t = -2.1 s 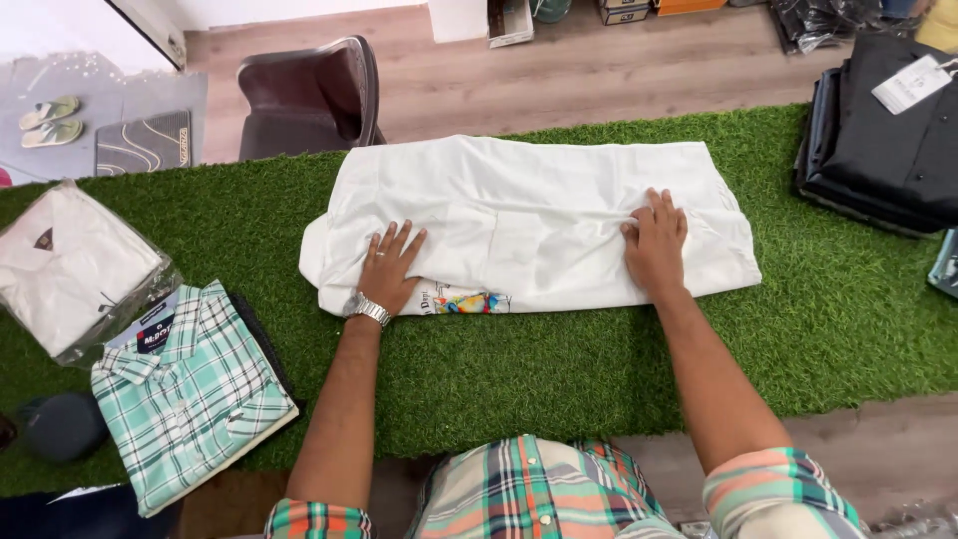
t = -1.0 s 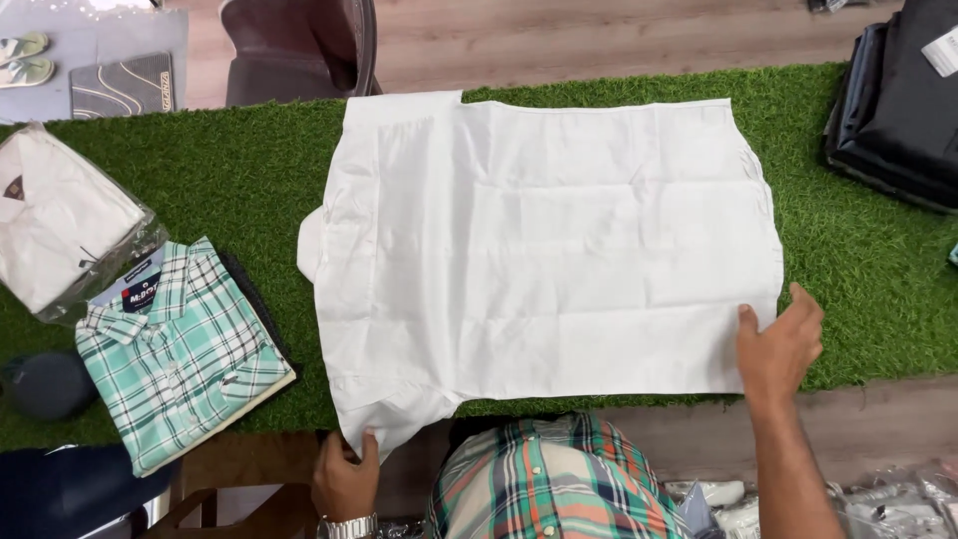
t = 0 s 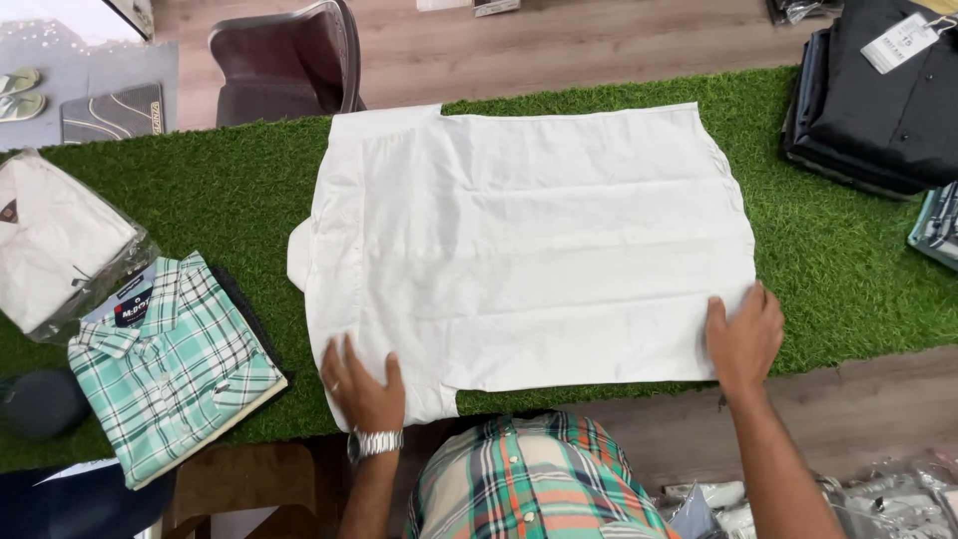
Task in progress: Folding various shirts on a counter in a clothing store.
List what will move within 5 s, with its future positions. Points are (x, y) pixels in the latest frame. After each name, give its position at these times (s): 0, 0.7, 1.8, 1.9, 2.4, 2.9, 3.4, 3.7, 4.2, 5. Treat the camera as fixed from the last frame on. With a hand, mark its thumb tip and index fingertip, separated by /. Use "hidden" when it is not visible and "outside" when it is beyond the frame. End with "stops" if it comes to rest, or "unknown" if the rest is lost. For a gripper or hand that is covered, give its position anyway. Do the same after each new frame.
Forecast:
white shirt with colorful print: (524, 252) (532, 274) (520, 244) (522, 240) (521, 243) (526, 245) (526, 245) (521, 246) stops
left hand: (393, 354)/(345, 331) (358, 445)/(367, 450) (370, 287)/(369, 303) (384, 308)/(373, 312) (397, 327)/(380, 324) (440, 407)/(415, 363) (421, 339)/(425, 328) (429, 343)/(433, 315) (430, 336)/(431, 331) (493, 368)/(477, 321)
right hand: (714, 303)/(761, 285) (743, 372)/(743, 376) (475, 325)/(475, 296) (474, 325)/(475, 284) (624, 280)/(647, 240) (583, 320)/(587, 304) (461, 356)/(452, 344) (452, 340)/(446, 317) (464, 335)/(476, 333) (493, 321)/(509, 322)

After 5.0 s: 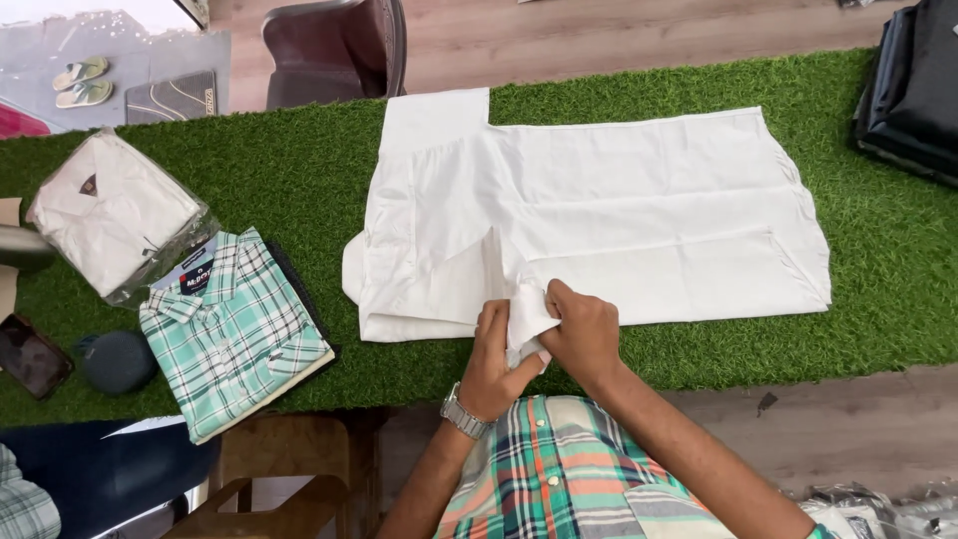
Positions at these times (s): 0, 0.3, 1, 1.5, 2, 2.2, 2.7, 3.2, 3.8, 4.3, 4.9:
left hand: (543, 353)/(530, 306) (519, 336)/(505, 315) (511, 326)/(506, 300) (500, 298)/(522, 277) (485, 253)/(482, 251) (496, 248)/(497, 264) (518, 257)/(499, 241) (498, 265)/(485, 245) (512, 232)/(499, 203) (484, 289)/(467, 267) (443, 269)/(432, 261)
right hand: (543, 307)/(560, 309) (538, 330)/(542, 310) (530, 326)/(553, 313) (554, 314)/(578, 318) (629, 279)/(657, 290) (687, 230)/(698, 250) (696, 248)/(696, 226) (798, 199)/(809, 186) (881, 161)/(883, 142) (805, 109)/(810, 71) (889, 126)/(890, 129)

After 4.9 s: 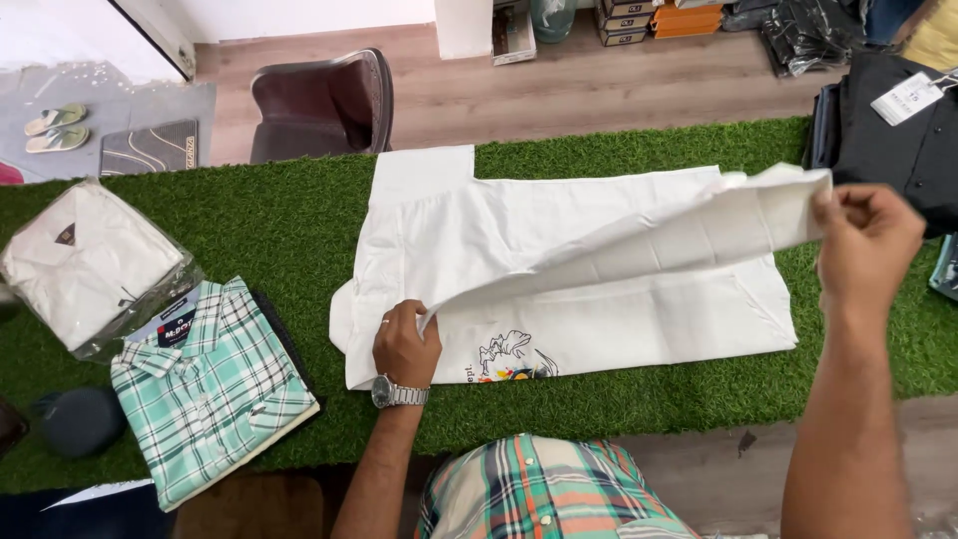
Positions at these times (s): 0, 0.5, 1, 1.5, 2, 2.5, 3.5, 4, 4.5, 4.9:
left hand: (429, 318)/(418, 310) (433, 342)/(428, 324) (418, 333)/(411, 315) (424, 351)/(425, 330) (428, 347)/(427, 331) (431, 343)/(425, 331) (437, 348)/(423, 321) (439, 350)/(425, 325) (430, 321)/(424, 308) (426, 318)/(422, 310)
right hand: (824, 193)/(825, 195) (717, 301)/(733, 296) (747, 259)/(742, 247) (696, 273)/(714, 253) (745, 284)/(745, 285) (765, 254)/(738, 252) (710, 276)/(709, 263) (703, 256)/(717, 236) (724, 259)/(730, 249) (741, 288)/(737, 274)

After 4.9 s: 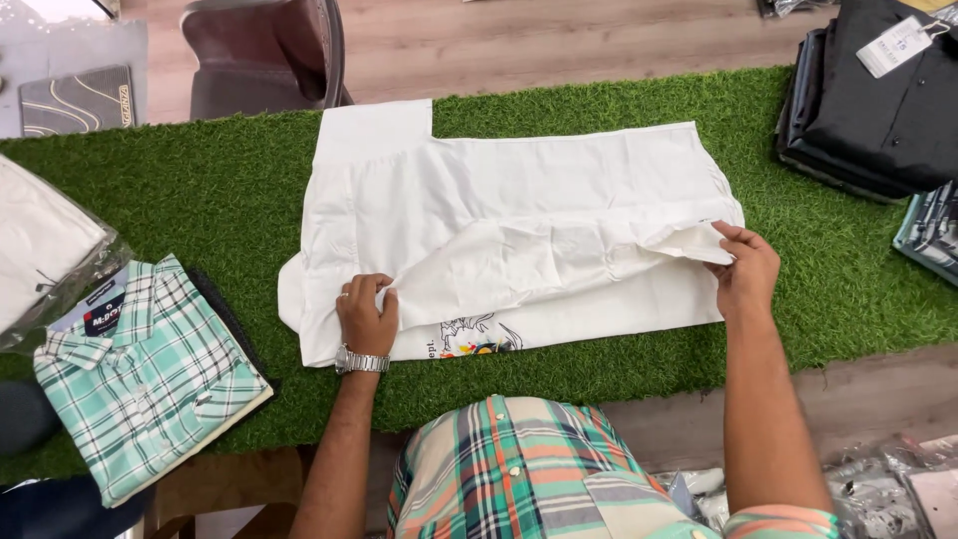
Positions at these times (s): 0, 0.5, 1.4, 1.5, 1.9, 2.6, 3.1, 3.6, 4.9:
white shirt with colorful print: (512, 246) (513, 245) (521, 243) (521, 243) (521, 243) (529, 241) (507, 246) (518, 271) (534, 269)
left hand: (393, 291)/(388, 283) (392, 289)/(387, 280) (476, 286)/(478, 247) (475, 288)/(472, 245) (475, 290)/(469, 246) (369, 138)/(322, 116) (342, 206)/(338, 155) (348, 213)/(346, 217) (411, 276)/(415, 246)
right hand: (717, 247)/(714, 233) (693, 270)/(710, 278) (483, 281)/(496, 242) (512, 279)/(531, 235) (647, 240)/(686, 211) (618, 156)/(630, 130) (701, 216)/(692, 205) (638, 263)/(637, 250) (469, 273)/(454, 285)

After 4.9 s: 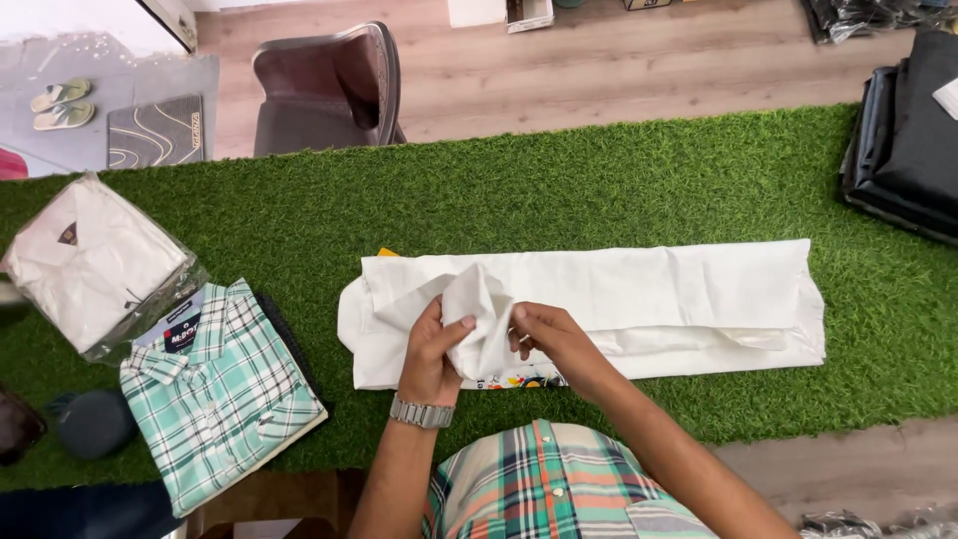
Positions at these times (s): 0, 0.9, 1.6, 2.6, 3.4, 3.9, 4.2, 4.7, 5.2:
white shirt with colorful print: (584, 314) (577, 314) (578, 315) (576, 318) (576, 321) (565, 319) (571, 321) (577, 325) (571, 318)
left hand: (467, 318)/(469, 288) (466, 358)/(448, 328) (515, 372)/(494, 332) (477, 367)/(518, 313) (471, 328)/(455, 313) (479, 292)/(493, 253) (474, 320)/(465, 286) (455, 331)/(431, 309) (475, 329)/(465, 315)
right hand: (521, 316)/(503, 326) (493, 373)/(488, 349) (527, 353)/(508, 317) (523, 374)/(536, 362) (720, 298)/(720, 297) (744, 297)/(761, 286) (696, 330)/(723, 293) (769, 347)/(753, 318) (726, 341)/(739, 317)

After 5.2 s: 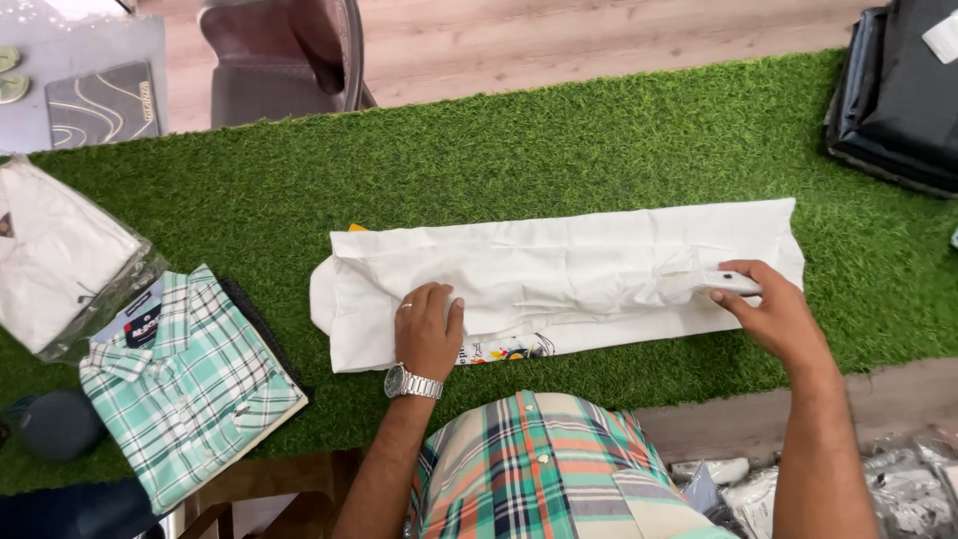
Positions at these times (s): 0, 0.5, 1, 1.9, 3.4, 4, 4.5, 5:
white shirt with colorful print: (558, 286) (557, 287) (558, 289) (554, 284) (549, 280) (486, 284) (484, 284) (512, 286)
left hand: (458, 303)/(447, 290) (479, 324)/(439, 267) (477, 324)/(439, 269) (476, 279)/(464, 253) (558, 283)/(565, 283) (540, 270)/(525, 246) (547, 279)/(524, 239) (573, 292)/(541, 246)
right hand: (717, 301)/(729, 275) (723, 304)/(722, 271) (720, 284)/(718, 292) (503, 285)/(511, 253) (740, 242)/(752, 228) (586, 258)/(606, 222) (584, 253)/(612, 214) (649, 267)/(661, 261)

